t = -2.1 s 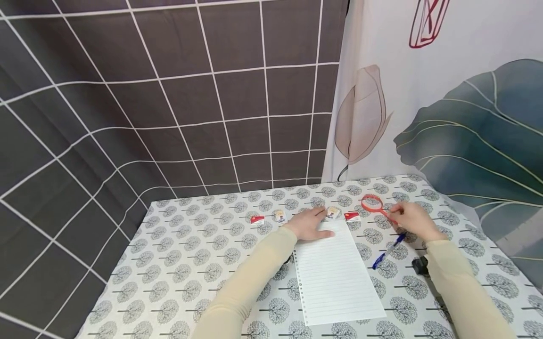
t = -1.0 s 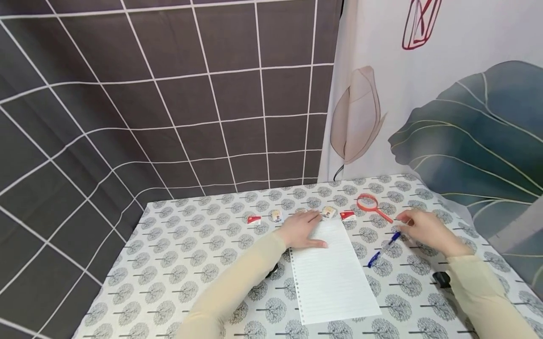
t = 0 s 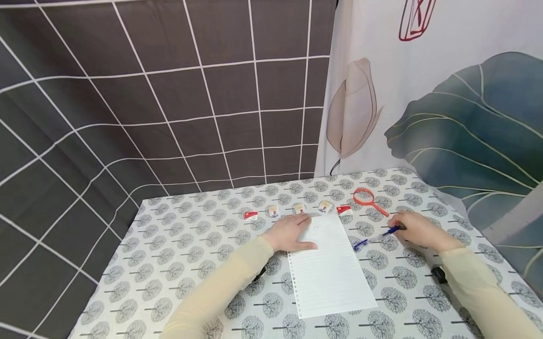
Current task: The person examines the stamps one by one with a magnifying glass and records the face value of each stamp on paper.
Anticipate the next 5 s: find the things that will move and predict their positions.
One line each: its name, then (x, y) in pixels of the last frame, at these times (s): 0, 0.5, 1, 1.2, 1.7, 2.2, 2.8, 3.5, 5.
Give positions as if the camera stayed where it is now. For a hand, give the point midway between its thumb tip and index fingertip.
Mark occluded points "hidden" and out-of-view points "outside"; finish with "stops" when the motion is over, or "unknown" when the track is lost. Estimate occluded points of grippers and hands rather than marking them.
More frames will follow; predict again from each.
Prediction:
blue ballpoint pen: (377, 236) (373, 231) (372, 231) (370, 231) (363, 207) (358, 191) (361, 199) (348, 208) (338, 207)
right hand: (398, 233) (402, 240) (401, 241) (400, 241) (387, 225) (366, 215) (348, 211) (337, 220) (332, 222)

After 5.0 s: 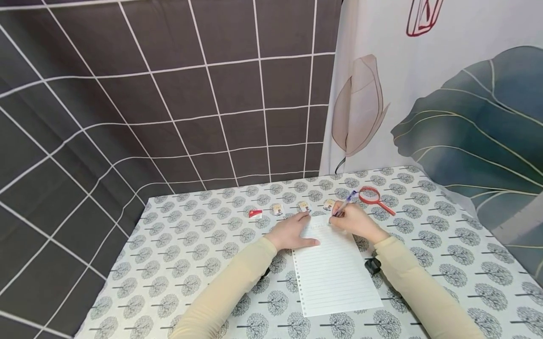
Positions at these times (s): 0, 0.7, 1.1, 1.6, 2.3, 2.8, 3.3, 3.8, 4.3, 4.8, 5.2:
blue ballpoint pen: (344, 205) (345, 205) (346, 203) (347, 203) (347, 202) (347, 203) (348, 202) (349, 202) (355, 199) (364, 196) (373, 198)
right hand: (337, 220) (338, 219) (338, 218) (338, 217) (339, 217) (341, 217) (342, 218) (341, 215) (346, 209) (354, 204) (361, 204)

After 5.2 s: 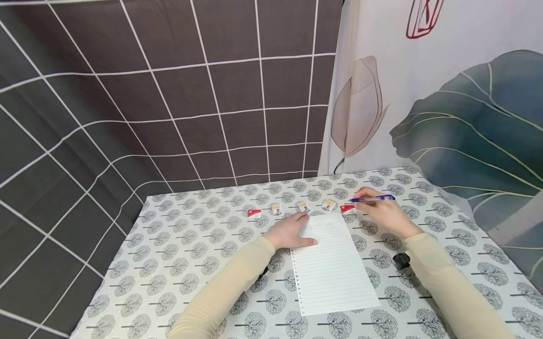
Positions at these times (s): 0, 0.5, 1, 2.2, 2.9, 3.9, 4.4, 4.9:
blue ballpoint pen: (372, 199) (379, 208) (384, 220) (381, 242) (379, 248) stops
right hand: (359, 204) (367, 209) (374, 217) (381, 230) (381, 231) (384, 225) (394, 211) (396, 206)

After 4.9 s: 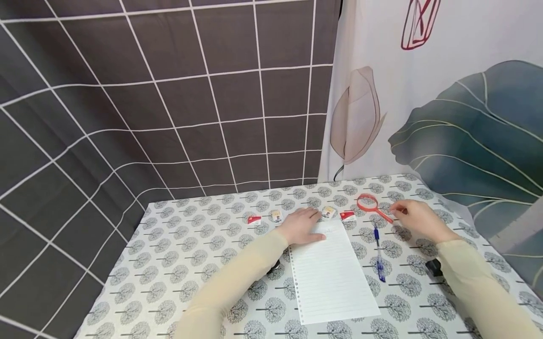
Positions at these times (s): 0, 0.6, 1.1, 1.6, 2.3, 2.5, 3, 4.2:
red magnifying glass: (374, 207) (374, 206) (374, 206) (374, 207) (374, 206) (374, 206) (372, 200) (358, 218)
left hand: (327, 226) (335, 224) (344, 226) (347, 226) unknown
right hand: (396, 212) (389, 215) (388, 219) (387, 219) (387, 219) (388, 217) (387, 210) (374, 225)

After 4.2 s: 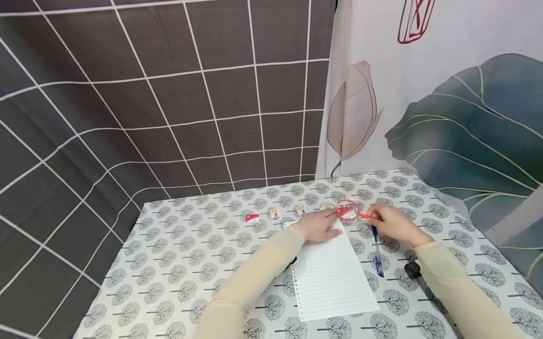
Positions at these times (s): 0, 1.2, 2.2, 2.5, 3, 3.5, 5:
red magnifying glass: (356, 214) (355, 217) (363, 202) (369, 201) (377, 202) (380, 208) (381, 211)
right hand: (372, 221) (372, 222) (379, 210) (383, 210) (391, 213) (395, 219) (397, 222)

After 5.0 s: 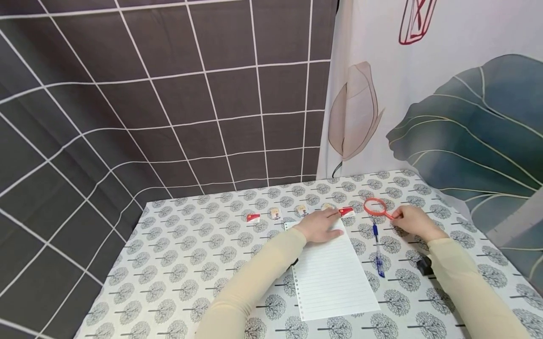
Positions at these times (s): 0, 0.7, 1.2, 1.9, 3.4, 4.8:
blue ballpoint pen: (378, 250) (378, 250) (378, 250) (378, 250) (357, 235) (355, 203)
left hand: (346, 223) (333, 224) (311, 231) (306, 235) unknown
right hand: (399, 223) (393, 217) (385, 223) (378, 232) (380, 234) (377, 218)

